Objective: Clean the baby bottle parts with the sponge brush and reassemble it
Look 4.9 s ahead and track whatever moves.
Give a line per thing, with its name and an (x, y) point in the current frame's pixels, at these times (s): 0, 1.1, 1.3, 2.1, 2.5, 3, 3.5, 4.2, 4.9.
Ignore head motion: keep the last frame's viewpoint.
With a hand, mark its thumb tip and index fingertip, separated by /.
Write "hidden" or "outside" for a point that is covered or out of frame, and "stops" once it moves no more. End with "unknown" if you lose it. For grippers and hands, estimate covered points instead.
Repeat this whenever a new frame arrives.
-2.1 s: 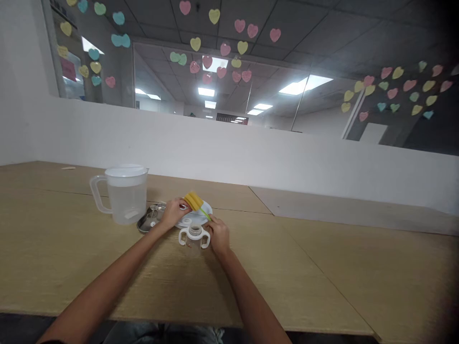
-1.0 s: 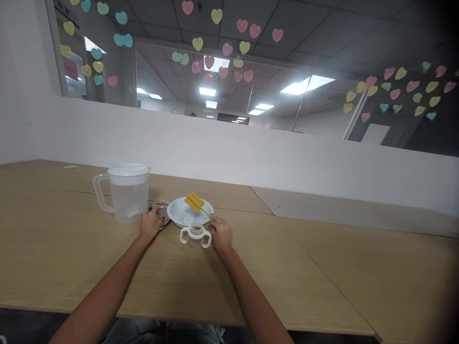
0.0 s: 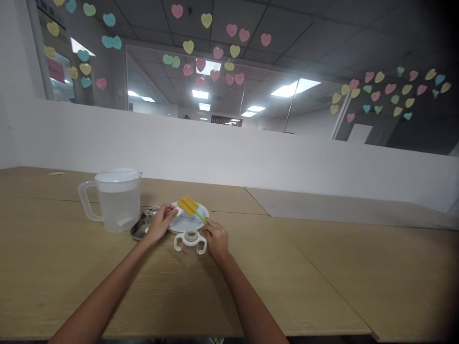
yellow sponge brush with green handle: (194, 211) (195, 211) (201, 207) (208, 218) (182, 222) (186, 228) (186, 221) (215, 223) (210, 227)
clear baby bottle with white handles: (190, 243) (190, 243) (190, 243) (181, 237) (152, 207) (170, 212) (171, 206) (182, 201) (184, 241)
white bottle collar with teat: (174, 209) hidden hidden (152, 228) stops
left hand: (176, 209)/(176, 207) (157, 219)/(155, 211) (172, 219)/(174, 211) (187, 239)/(184, 222) (164, 211)/(163, 198) (178, 215)/(185, 214) (180, 211)/(186, 209) (187, 202)/(182, 193) (188, 244)/(180, 219)
right hand: (210, 230)/(201, 232) (212, 230)/(203, 230) (212, 228)/(204, 226) (213, 231)/(211, 220) (197, 233)/(191, 223) (192, 233)/(189, 226) (197, 231)/(194, 226) (219, 231)/(218, 222) (210, 236)/(211, 231)

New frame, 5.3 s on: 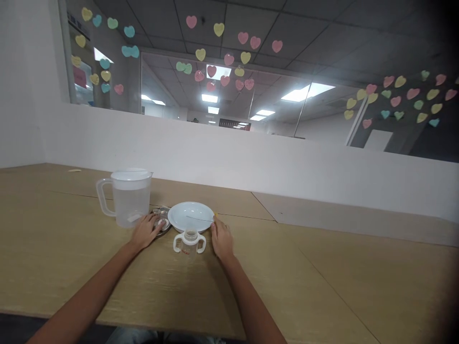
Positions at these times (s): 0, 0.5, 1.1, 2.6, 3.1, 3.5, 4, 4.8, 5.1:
clear weighted bottle straw: hidden hidden hidden (181, 214) (181, 221) (185, 222) (183, 224) (186, 224) (187, 226)
thin wire straw brush: (199, 219) (199, 219) (200, 221) (193, 229) (182, 240) (183, 237) (181, 237) (182, 228) (181, 230)
left hand: (164, 221)/(162, 218) (162, 222)/(155, 231) (159, 225)/(158, 227) (179, 213)/(181, 212) (178, 217)/(181, 216) (182, 219)/(185, 218) (186, 224)/(188, 224) (182, 222)/(189, 220) (183, 223)/(189, 219)
right hand: (215, 224)/(214, 217) (214, 225)/(212, 228) (211, 226)/(210, 236) (200, 249)/(192, 244) (183, 266)/(178, 270) (185, 259)/(178, 260) (190, 257)/(181, 251) (194, 249)/(185, 240) (189, 249)/(182, 241)

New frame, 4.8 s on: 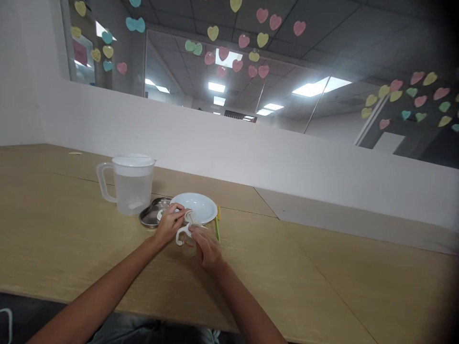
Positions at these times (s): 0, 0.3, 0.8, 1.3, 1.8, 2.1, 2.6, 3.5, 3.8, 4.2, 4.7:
thin wire straw brush: (191, 224) (188, 225) hidden hidden hidden hidden hidden (196, 227) (198, 228) (199, 227) (202, 226)
left hand: (185, 213)/(192, 212) (186, 214)/(192, 211) (187, 219)/(195, 216) (189, 222)/(196, 221) (186, 219)/(194, 215) (186, 220)/(194, 216) (190, 222)/(196, 219) (185, 216)/(189, 212) (186, 213)/(190, 211) stops
right hand: (197, 243)/(189, 233) (192, 242)/(185, 234) (188, 238)/(182, 233) (197, 231)/(188, 224) (196, 231)/(193, 223) (200, 227)/(197, 225) (196, 234)/(192, 232) (202, 236)/(198, 234) (204, 236)/(200, 234) (208, 240)/(204, 237) (213, 237)/(210, 236)

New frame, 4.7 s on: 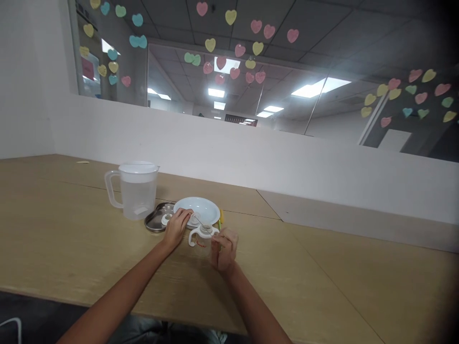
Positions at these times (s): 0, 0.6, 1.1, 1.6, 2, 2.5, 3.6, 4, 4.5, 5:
white bottle collar with teat: (166, 220) (166, 220) (166, 220) (166, 220) (166, 220) (166, 220) hidden hidden (169, 201) hidden
clear weighted bottle straw: (194, 218) (195, 218) (196, 215) (193, 210) (201, 214) (201, 190) (203, 241) stops
thin wire straw brush: (204, 228) (210, 227) (222, 223) (230, 221) (215, 221) (207, 219) (208, 218) (207, 217) (199, 215) (199, 215)
left hand: (189, 215)/(193, 213) (190, 215)/(194, 214) (191, 216)/(194, 215) (190, 209)/(191, 210) (198, 213)/(197, 213) (204, 191)/(202, 192) (190, 210)/(193, 211) (168, 215)/(169, 213) (166, 207)/(165, 201) (193, 285)/(189, 287)
right hand: (216, 239)/(212, 238) (223, 239)/(220, 239) (239, 228)/(236, 228) (243, 218)/(241, 218) (222, 222)/(219, 225) (221, 221)/(217, 224) (228, 218)/(222, 219) (228, 218)/(223, 219) (233, 217)/(229, 214) (199, 303)/(198, 287)

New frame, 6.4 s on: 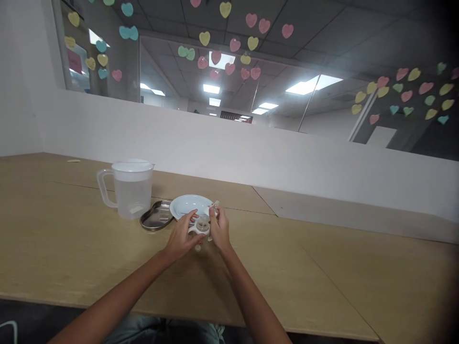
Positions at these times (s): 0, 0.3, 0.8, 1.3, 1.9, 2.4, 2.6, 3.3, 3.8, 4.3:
clear baby bottle with white handles: (201, 233) (199, 235) (197, 236) (197, 235) (197, 235) (194, 235) (194, 235) (192, 235) (197, 235) (196, 236)
white bottle collar with teat: (213, 209) (203, 219) (203, 224) (203, 223) (202, 222) (201, 222) (200, 222) (198, 223) (203, 223) (202, 223)
left hand: (202, 233)/(198, 211) (203, 238)/(197, 214) (200, 238)/(196, 223) (202, 237)/(197, 218) (201, 236)/(196, 220) (201, 236)/(201, 219) (201, 236)/(201, 218) (197, 236)/(193, 214) (202, 237)/(198, 221) (200, 241)/(199, 216)
right hand: (212, 207)/(210, 206) (203, 216)/(203, 211) (199, 223)/(207, 218) (210, 222)/(209, 223) (205, 227)/(205, 225) (204, 228)/(201, 225) (203, 229)/(200, 226) (197, 235)/(195, 227) (209, 222)/(210, 213) (206, 232)/(207, 213)

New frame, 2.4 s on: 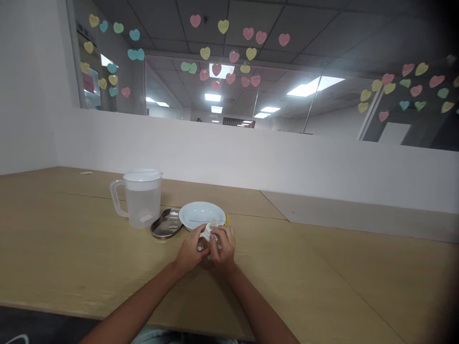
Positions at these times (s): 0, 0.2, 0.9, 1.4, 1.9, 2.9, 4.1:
left hand: (211, 245)/(210, 227) (211, 245)/(210, 227) (207, 245)/(202, 222) (212, 246)/(207, 229) (210, 250)/(208, 224) (214, 253)/(207, 223) (172, 220)/(175, 211)
right hand: (214, 236)/(211, 234) (212, 237)/(210, 235) (208, 244)/(205, 236) (218, 230)/(219, 220) (216, 241)/(216, 221) (207, 239)/(207, 225) (212, 222)/(213, 209)

